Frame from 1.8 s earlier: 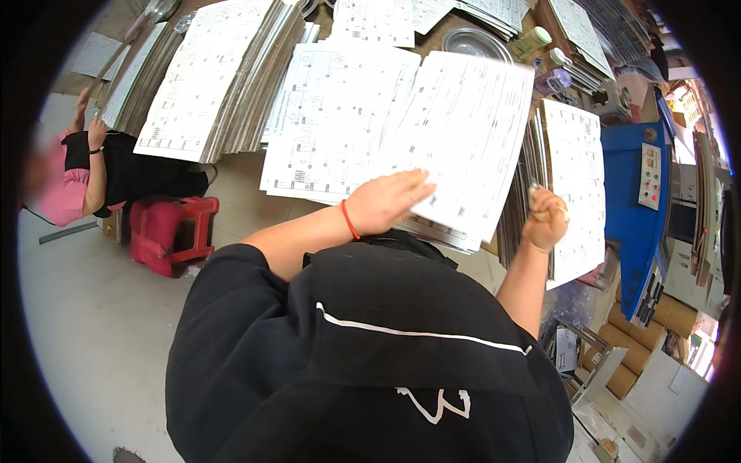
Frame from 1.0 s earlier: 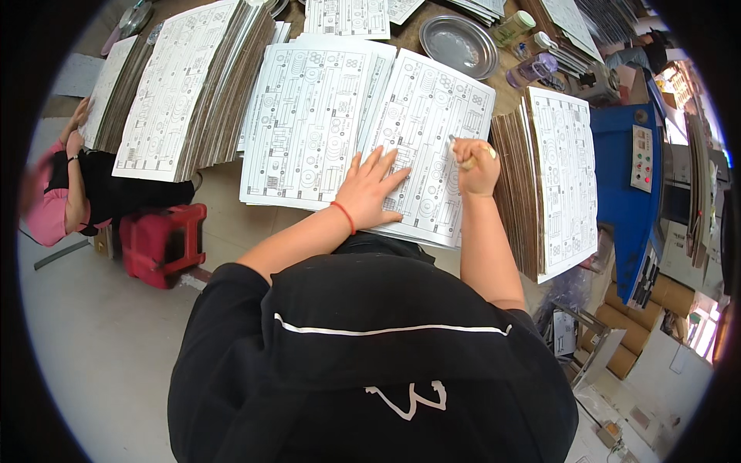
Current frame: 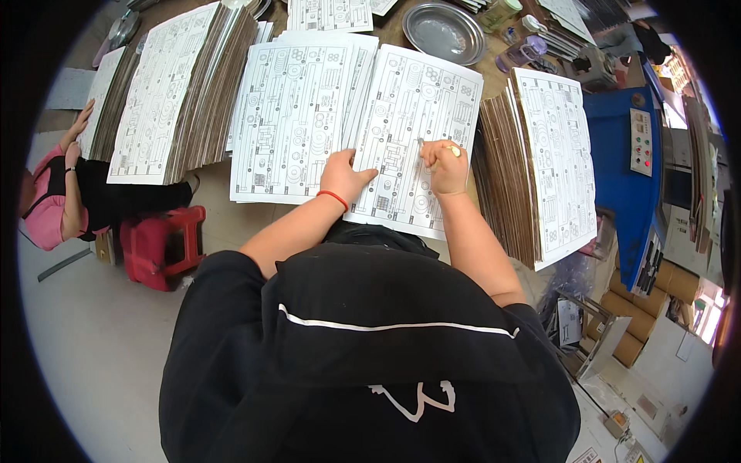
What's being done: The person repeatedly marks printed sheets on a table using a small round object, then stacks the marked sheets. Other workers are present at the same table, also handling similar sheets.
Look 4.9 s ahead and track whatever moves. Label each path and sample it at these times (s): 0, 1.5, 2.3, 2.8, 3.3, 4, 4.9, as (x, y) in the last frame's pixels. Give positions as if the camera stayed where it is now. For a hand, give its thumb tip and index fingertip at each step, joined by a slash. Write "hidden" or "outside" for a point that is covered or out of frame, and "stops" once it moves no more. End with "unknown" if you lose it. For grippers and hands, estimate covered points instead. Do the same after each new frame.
small tool with cream-wrapped handle: (439, 149) (443, 117) (447, 150) (464, 216) (441, 217) (437, 221) (446, 113)
white printed sheet: (415, 137) (297, 119) (297, 119) (297, 119) (297, 119) hidden hidden
white printed sheet: hidden (419, 134) (419, 134) (418, 138) (417, 137) (297, 119) (300, 122)
left hand: (374, 174)/(354, 150) (409, 233)/(425, 183) (391, 176)/(365, 145) (365, 176)/(354, 159) (361, 173)/(352, 161) (242, 154)/(231, 145) (402, 237)/(422, 193)
right hand: (436, 153)/(430, 162) (457, 106)/(452, 117) (442, 152)/(436, 160) (456, 215)/(456, 213) (433, 220)/(436, 216) (427, 225)/(429, 228) (434, 117)/(431, 127)

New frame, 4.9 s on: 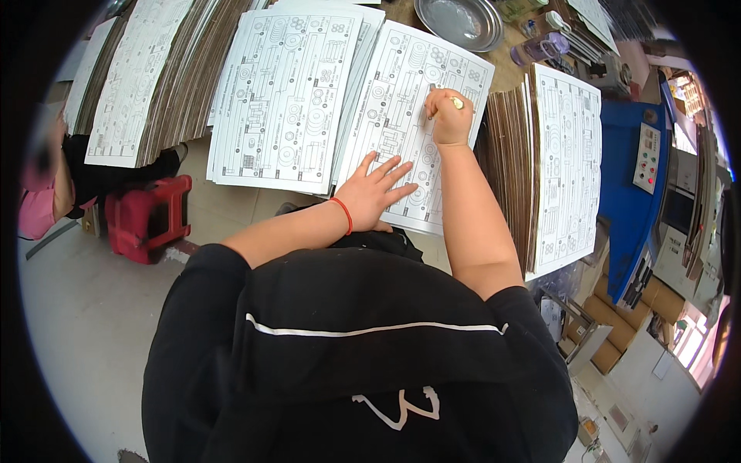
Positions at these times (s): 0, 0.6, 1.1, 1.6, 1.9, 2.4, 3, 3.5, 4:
small tool with cream-wrapped handle: (452, 102) (516, 167) (504, 191) (447, 110) (452, 102) (455, 148) (513, 198) (451, 133) (456, 105)
white printed sheet: (417, 122) (424, 122) (289, 100) (283, 98) (283, 98) (283, 98) hidden hidden hidden
white printed sheet: hidden hidden (417, 123) (417, 123) (417, 123) (417, 123) (304, 90) (293, 101) (293, 101)
left hand: (389, 229)/(416, 185) (393, 212)/(414, 183) (258, 184)/(280, 166) (391, 230)/(417, 182) (394, 228)/(417, 182) (395, 223)/(412, 190) (264, 178)/(278, 155) (382, 215)/(399, 169) (390, 227)/(408, 178)
right hand: (438, 105)/(433, 115) (533, 170)/(518, 175) (516, 189)/(507, 197) (464, 98)/(459, 108) (438, 103)/(431, 112) (460, 144)/(451, 151) (526, 196)/(518, 203) (467, 123)/(462, 134) (443, 107)/(438, 117)

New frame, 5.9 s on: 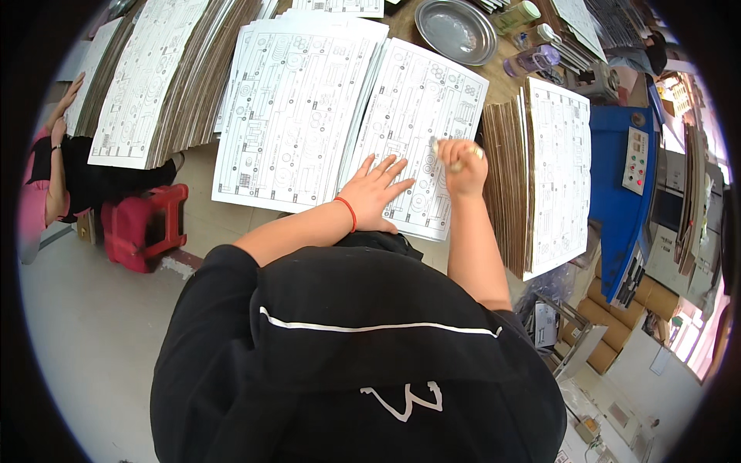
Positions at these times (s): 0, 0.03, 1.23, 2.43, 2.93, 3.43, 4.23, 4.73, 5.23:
small tool with cream-wrapped handle: (447, 155) (447, 148) (455, 207) (467, 180) (454, 116) (440, 153) (499, 196) (446, 124) (435, 169)
white printed sheet: (418, 134) (418, 134) (416, 139) (288, 117) (288, 117) (288, 117) hidden hidden hidden
white printed sheet: hidden hidden hidden (416, 135) (416, 135) (416, 135) (288, 116) (291, 110) (291, 110)
left hand: (391, 224)/(410, 179) (392, 228)/(413, 181) (364, 189)/(353, 168) (395, 222)/(416, 177) (385, 238)/(418, 189) (395, 231)/(416, 189) (271, 198)/(282, 183) (389, 237)/(419, 190) (394, 234)/(414, 190)
right hand: (459, 153)/(455, 162) (462, 142)/(458, 152) (449, 210)/(455, 202) (455, 180)/(451, 190) (442, 111)/(436, 119) (426, 157)/(423, 166) (505, 194)/(498, 201) (465, 115)/(459, 123) (422, 160)/(419, 169)

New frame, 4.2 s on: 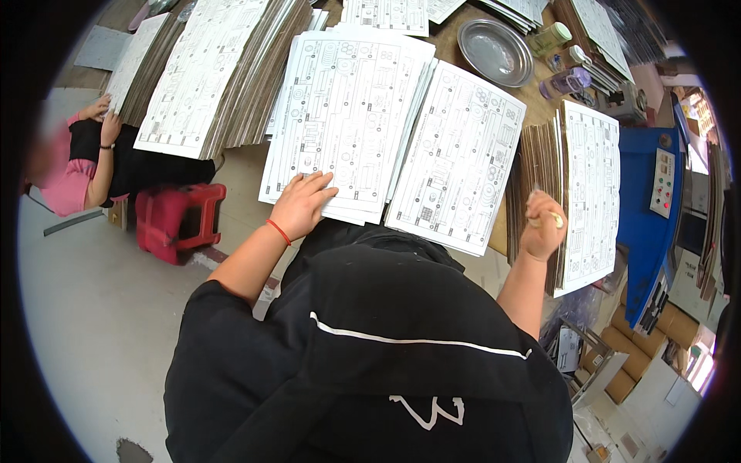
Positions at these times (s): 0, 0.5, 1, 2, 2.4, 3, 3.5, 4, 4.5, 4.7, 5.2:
small tool with cream-wrapped handle: (537, 213) (489, 142) (479, 185) (552, 247) (510, 227) (500, 191) (492, 138) (497, 167) (486, 226) (489, 229) (487, 214)
white printed sheet: (460, 155) (460, 155) (460, 155) (481, 153) (434, 85) (348, 118) (348, 118) (348, 118) (348, 118) (348, 118) hidden
white printed sheet: hidden hidden hidden hidden (463, 157) (463, 157) (463, 157) (463, 157) (459, 155) (462, 156) (345, 113)
left hand: (321, 202)/(332, 188) (432, 248)/(463, 205) (436, 246)/(458, 205) (457, 234)/(471, 220) (309, 160)/(321, 144) (430, 233)/(450, 200) unknown
right hand: (542, 211)/(536, 217) (507, 134)/(502, 143) (467, 176)/(463, 184) (544, 236)/(535, 240) (501, 218)/(494, 226) (498, 185)/(492, 192) (479, 137)/(476, 144) (483, 166)/(478, 172) (478, 228)/(481, 219) (480, 231)/(482, 221) (475, 217)/(469, 202)

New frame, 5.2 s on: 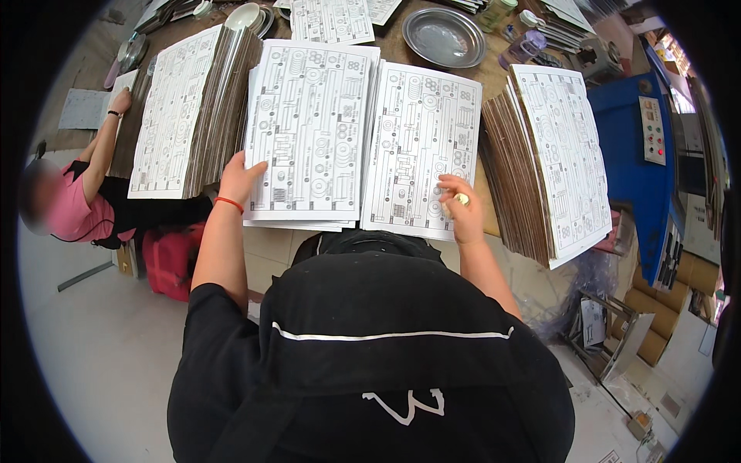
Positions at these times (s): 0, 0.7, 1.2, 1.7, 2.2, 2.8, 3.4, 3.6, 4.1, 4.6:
small tool with cream-wrapped handle: (461, 198) (446, 128) (444, 169) (470, 208) (471, 207) (460, 205) (451, 126) (444, 154) (559, 175) (521, 191)
white printed sheet: (423, 148) (423, 148) (423, 148) (425, 148) (423, 140) (301, 135) (301, 135) (301, 135) (301, 135) hidden
white printed sheet: hidden hidden hidden hidden hidden (424, 147) (424, 147) (424, 147) (433, 132) (320, 130)
left hand: (266, 165)/(259, 152) (411, 243)/(432, 198) (411, 239)/(429, 195) (396, 195)/(375, 175) (369, 176)/(366, 167) (314, 170)/(309, 146) (413, 244)/(430, 201) (413, 243)/(429, 202) (428, 211)/(435, 178) (290, 208)/(306, 189)
right hand: (448, 203)/(440, 190) (455, 120)/(451, 129) (431, 167)/(432, 178) (462, 210)/(467, 202) (461, 214)/(463, 201) (448, 213)/(450, 218) (444, 128)/(442, 134) (432, 157)/(431, 163) (574, 174)/(558, 170) (536, 190)/(527, 198)

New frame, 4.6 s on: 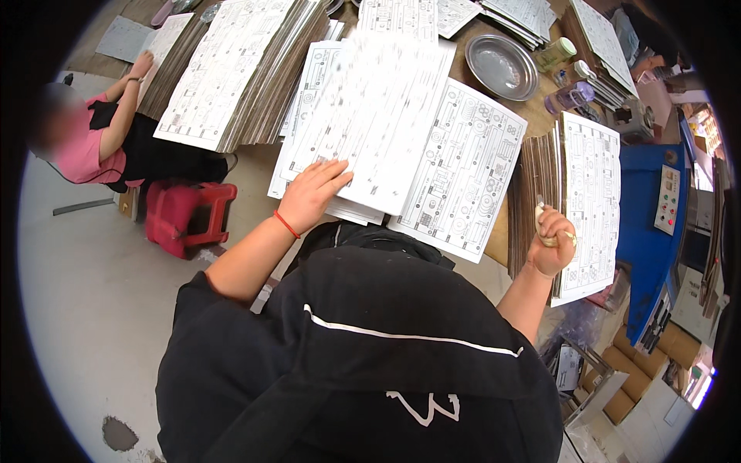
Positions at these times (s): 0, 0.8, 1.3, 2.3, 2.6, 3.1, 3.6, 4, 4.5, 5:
small tool with cream-wrapped handle: (546, 229) (478, 176) (493, 156) (572, 240) (545, 226) (521, 220) (489, 188) (491, 156) (474, 192) (579, 222)
white printed sheet: (463, 169) (463, 169) (463, 169) (490, 124) (377, 77) (367, 121) (356, 120) stops
white printed sheet: hidden hidden hidden (463, 167) (463, 167) (463, 167) (463, 167) (463, 167) (463, 167) (483, 156)
left hand: (324, 190)/(345, 175) (429, 252)/(460, 208) (424, 253)/(459, 210) (437, 185)/(453, 158) (326, 165)/(351, 142) (412, 174)/(417, 148) (435, 246)/(462, 206) (426, 256)/(458, 214) (429, 252)/(456, 212) (449, 219)/(478, 203)
right hand: (561, 232)/(550, 237) (487, 172)/(480, 178) (486, 152)/(480, 156) (583, 241)/(574, 247) (556, 226)/(549, 232) (530, 220)/(523, 224) (500, 184)/(494, 192) (495, 150)/(489, 157) (463, 188)/(459, 194) (589, 241)/(580, 242)

